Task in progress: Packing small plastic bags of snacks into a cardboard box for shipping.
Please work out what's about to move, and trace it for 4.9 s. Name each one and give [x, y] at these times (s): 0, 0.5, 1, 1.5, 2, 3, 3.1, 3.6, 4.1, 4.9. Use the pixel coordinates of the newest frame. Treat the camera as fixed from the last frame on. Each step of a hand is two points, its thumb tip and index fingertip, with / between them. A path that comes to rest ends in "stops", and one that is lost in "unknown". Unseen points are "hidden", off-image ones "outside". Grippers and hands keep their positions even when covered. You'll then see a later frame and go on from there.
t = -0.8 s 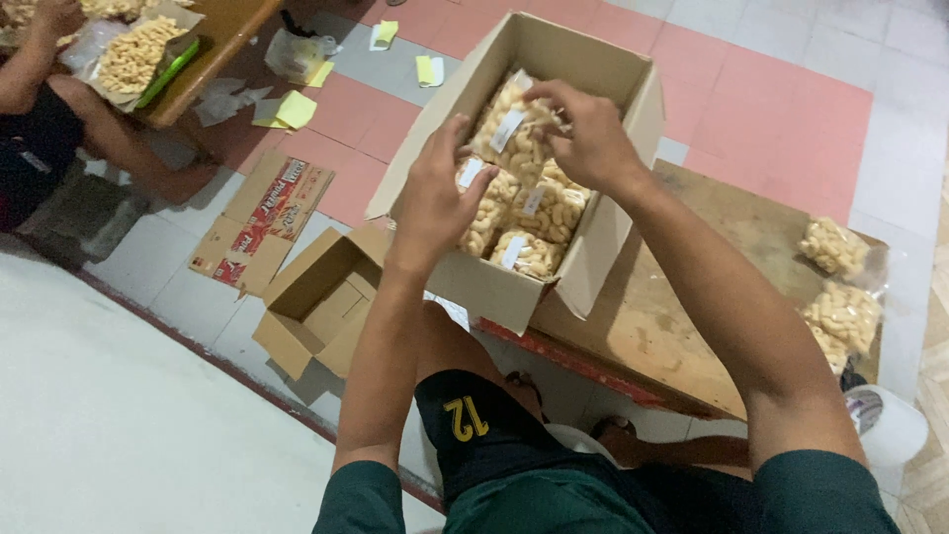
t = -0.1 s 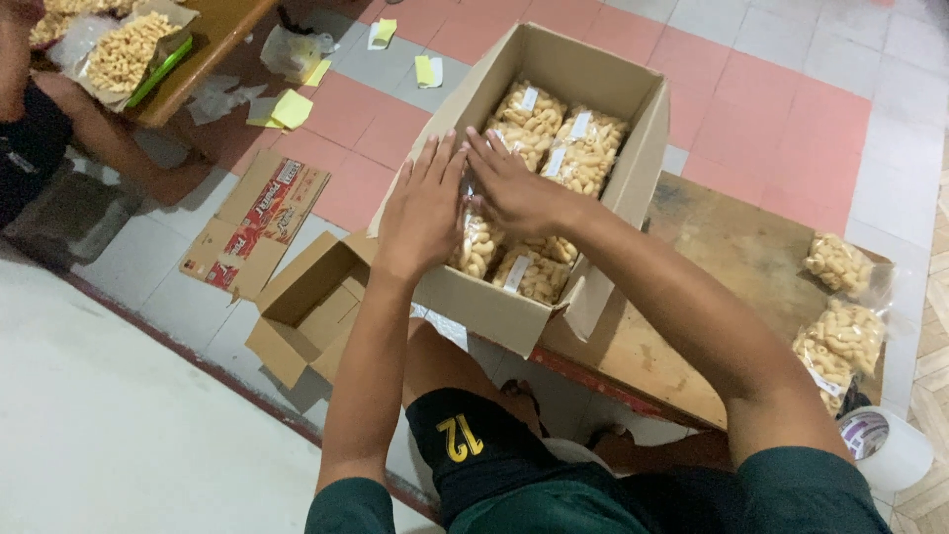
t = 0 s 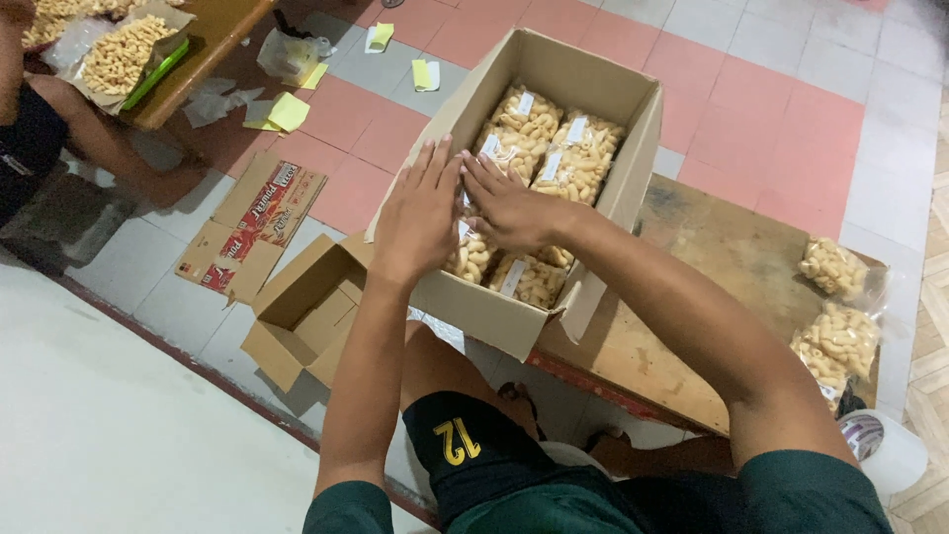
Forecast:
clear bag of snacks with white label: [496, 181] [482, 199] stops
clear bag of snacks with white label: [845, 335] [845, 335] [845, 335] [845, 335] [845, 335] [839, 329] [771, 338] [683, 346] [677, 362] [738, 311]
left hand: [454, 211]/[459, 161] [445, 205]/[457, 160] [452, 201]/[462, 162] [467, 197]/[468, 151] [781, 371]/[812, 349] [691, 347]/[700, 342] [704, 347]/[715, 336] [677, 322]/[680, 328] [680, 332]/[684, 323] [745, 327]/[718, 224]
right hand: [465, 225]/[459, 172] [454, 205]/[464, 161] [688, 168]/[660, 125] outside [906, 322]/[933, 306] [889, 361]/[875, 323] [808, 366]/[794, 335] [710, 338]/[704, 333] [712, 344]/[709, 344] [723, 346]/[764, 263]

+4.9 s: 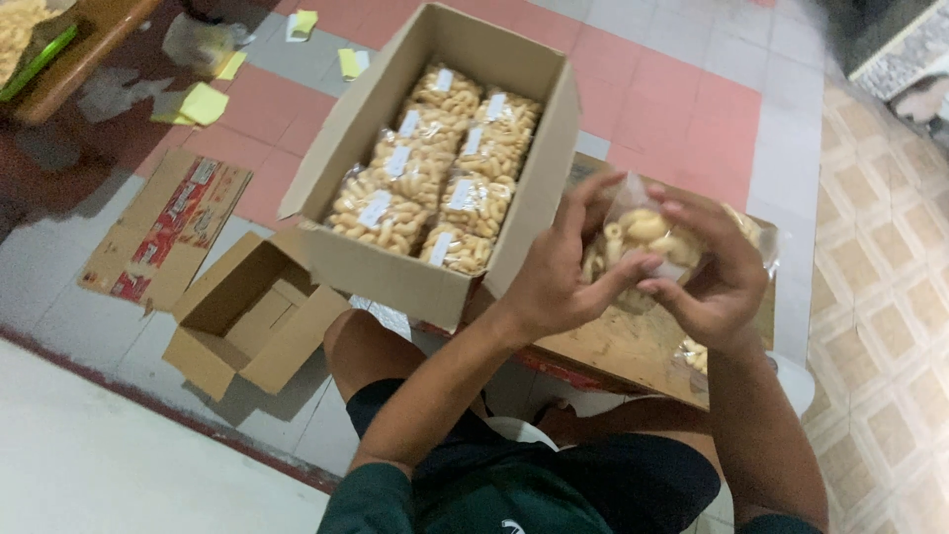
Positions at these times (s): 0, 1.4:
clear bag of snacks with white label: [645, 252] [413, 116]
left hand: [650, 264]/[622, 170] [347, 181]/[328, 137]
right hand: [634, 286]/[664, 207] [419, 134]/[396, 91]

